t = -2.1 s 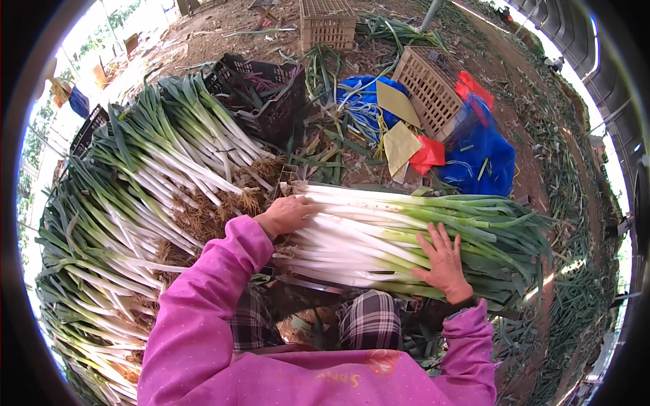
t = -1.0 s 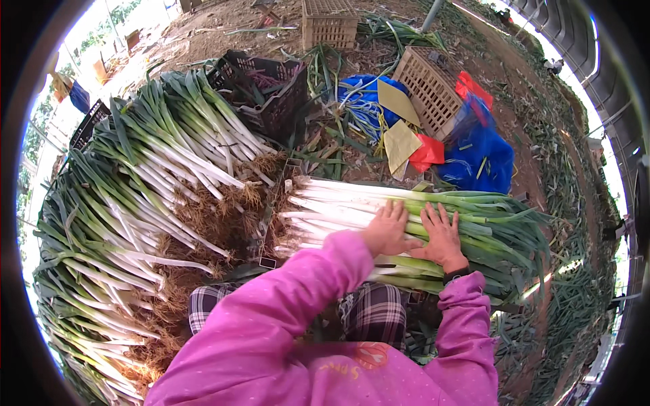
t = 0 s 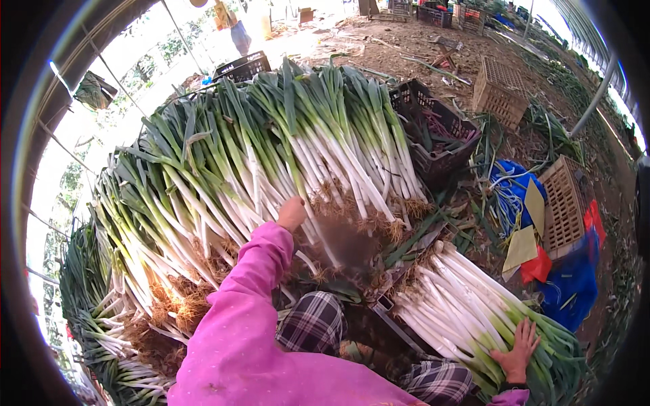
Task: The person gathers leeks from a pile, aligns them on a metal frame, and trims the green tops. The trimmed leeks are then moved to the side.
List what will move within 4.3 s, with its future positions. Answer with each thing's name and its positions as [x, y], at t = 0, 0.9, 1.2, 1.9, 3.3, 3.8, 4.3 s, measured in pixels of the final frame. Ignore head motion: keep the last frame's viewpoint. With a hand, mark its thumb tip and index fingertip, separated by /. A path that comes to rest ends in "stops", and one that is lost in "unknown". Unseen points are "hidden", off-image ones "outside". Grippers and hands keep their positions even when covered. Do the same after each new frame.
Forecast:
bunch of leeks: [331, 148] [331, 148] [343, 152] [350, 149] [378, 184] hidden hidden
left hand: [309, 206]/[309, 202] [352, 184]/[366, 174] [379, 208]/[391, 206] [355, 200]/[362, 196] unknown
right hand: [493, 354]/[523, 321] [494, 361]/[526, 326] [492, 361]/[525, 327] [492, 362]/[526, 327] [350, 316]/[467, 215] unknown

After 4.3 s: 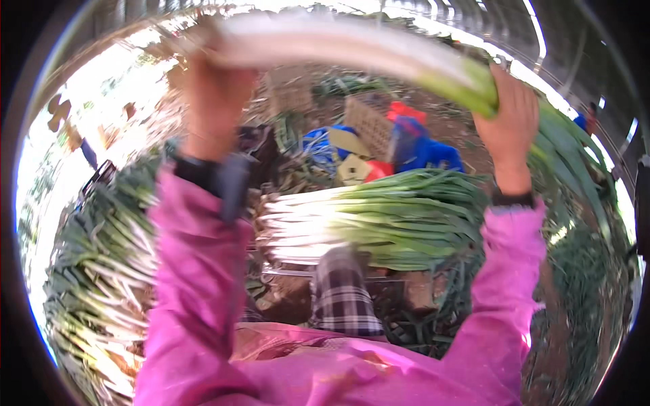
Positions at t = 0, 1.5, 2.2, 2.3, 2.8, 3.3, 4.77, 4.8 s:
bunch of leeks: [427, 67] [375, 197] [349, 220] [347, 219] [350, 222] [359, 222] [344, 207] [344, 207]
left hand: [225, 41]/[244, 28] [326, 219]/[324, 209] [335, 256]/[337, 239] [336, 253]/[338, 236] [307, 251]/[315, 243] [295, 264]/[299, 249] [317, 252]/[320, 240] [314, 252]/[317, 239]
right hand: [483, 102]/[493, 69] [435, 217]/[421, 210] [448, 232]/[442, 229] [449, 230]/[443, 228] [460, 228]/[454, 224] [425, 246]/[427, 254] [407, 241]/[405, 234] [406, 241]/[404, 235]

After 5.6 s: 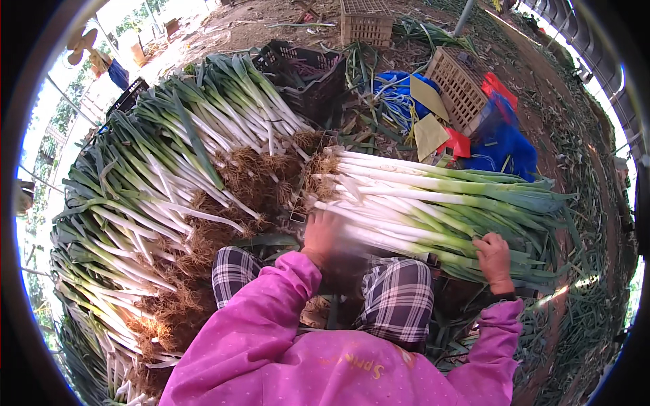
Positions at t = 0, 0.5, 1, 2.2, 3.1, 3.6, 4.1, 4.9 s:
left hand: [335, 225]/[338, 214] [327, 232]/[331, 215] [350, 233]/[355, 221] [362, 238]/[371, 225] [400, 180]/[402, 169] [379, 234]/[385, 221] [368, 239]/[372, 225] [364, 223]/[371, 209]
right hand: [479, 252]/[478, 243] [513, 253]/[512, 246] [461, 250]/[459, 246] [461, 268]/[469, 247] [497, 208]/[505, 186] [467, 262]/[471, 245] [452, 263]/[460, 249] [449, 262]/[455, 246]

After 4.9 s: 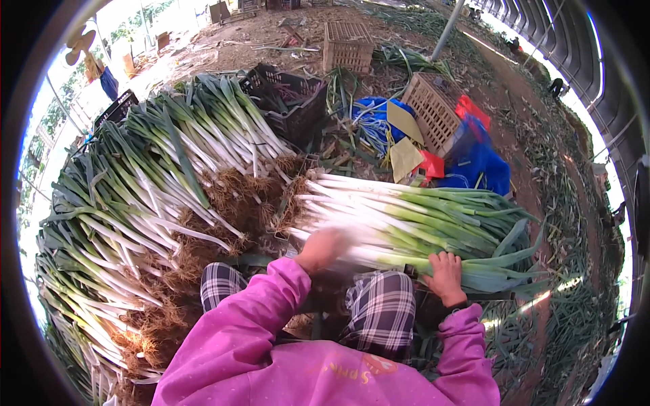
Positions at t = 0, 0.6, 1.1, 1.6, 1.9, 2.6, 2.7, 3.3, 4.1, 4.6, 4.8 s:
left hand: [343, 240]/[350, 226] [348, 210]/[336, 199] [343, 219]/[331, 211] [348, 207]/[345, 186] [344, 213]/[342, 190] [308, 209]/[308, 209] [307, 213]/[307, 214] [345, 231]/[340, 221] [318, 210]/[315, 205] [318, 221]/[311, 221] [319, 223]/[313, 216]
right hand: [426, 273]/[432, 257] [417, 238]/[419, 213] [418, 245]/[416, 226] [432, 219]/[430, 211] [406, 245]/[411, 226] [417, 248]/[411, 237] [422, 251]/[415, 242] [417, 254]/[417, 243] [404, 237]/[403, 231] [398, 244]/[394, 239] [401, 245]/[397, 227]

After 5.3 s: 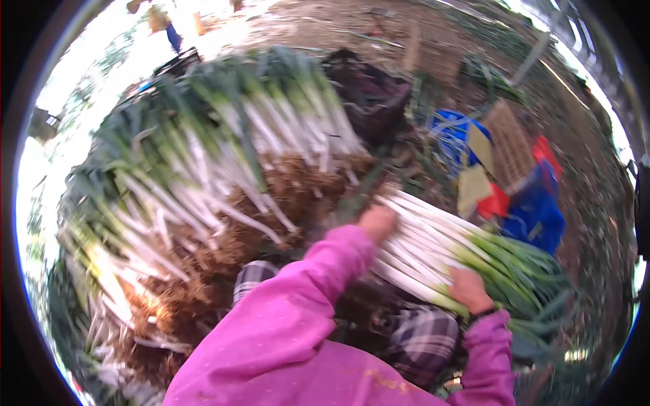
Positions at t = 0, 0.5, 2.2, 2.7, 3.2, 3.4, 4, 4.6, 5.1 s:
small bunch of leeks: [201, 167] [216, 184] [152, 124] hidden [592, 265] [467, 264] [458, 261] [462, 258] [457, 262]
left hand: [389, 222]/[388, 218] [273, 221]/[274, 219] [135, 48]/[157, 23] unknown
right hand: [453, 283]/[452, 272] [458, 288]/[461, 270] [435, 254]/[437, 246] unknown

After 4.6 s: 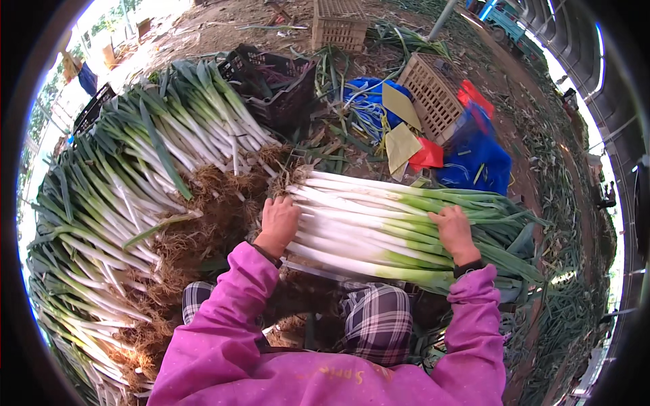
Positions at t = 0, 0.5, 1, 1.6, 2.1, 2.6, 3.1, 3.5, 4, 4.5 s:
single leek: hidden hidden hidden [209, 112] [209, 112] [226, 107] [210, 107] [167, 133] [418, 223] [420, 229]
left hand: [296, 217]/[299, 209] [330, 206]/[321, 185] [335, 207]/[325, 185] [295, 171]/[296, 167] [248, 142]/[243, 128] [240, 114]/[234, 114] [213, 107]/[220, 109] [163, 136]/[172, 131] [308, 219]/[324, 185] [344, 215]/[353, 205]
right hand: [438, 218]/[431, 215] [502, 267]/[519, 228] [591, 263]/[599, 252] [425, 246]/[441, 205] [421, 254]/[444, 211] [420, 252]/[445, 211] [417, 249]/[440, 207] [332, 192]/[342, 168] [548, 180]/[541, 165] [529, 239]/[529, 236]

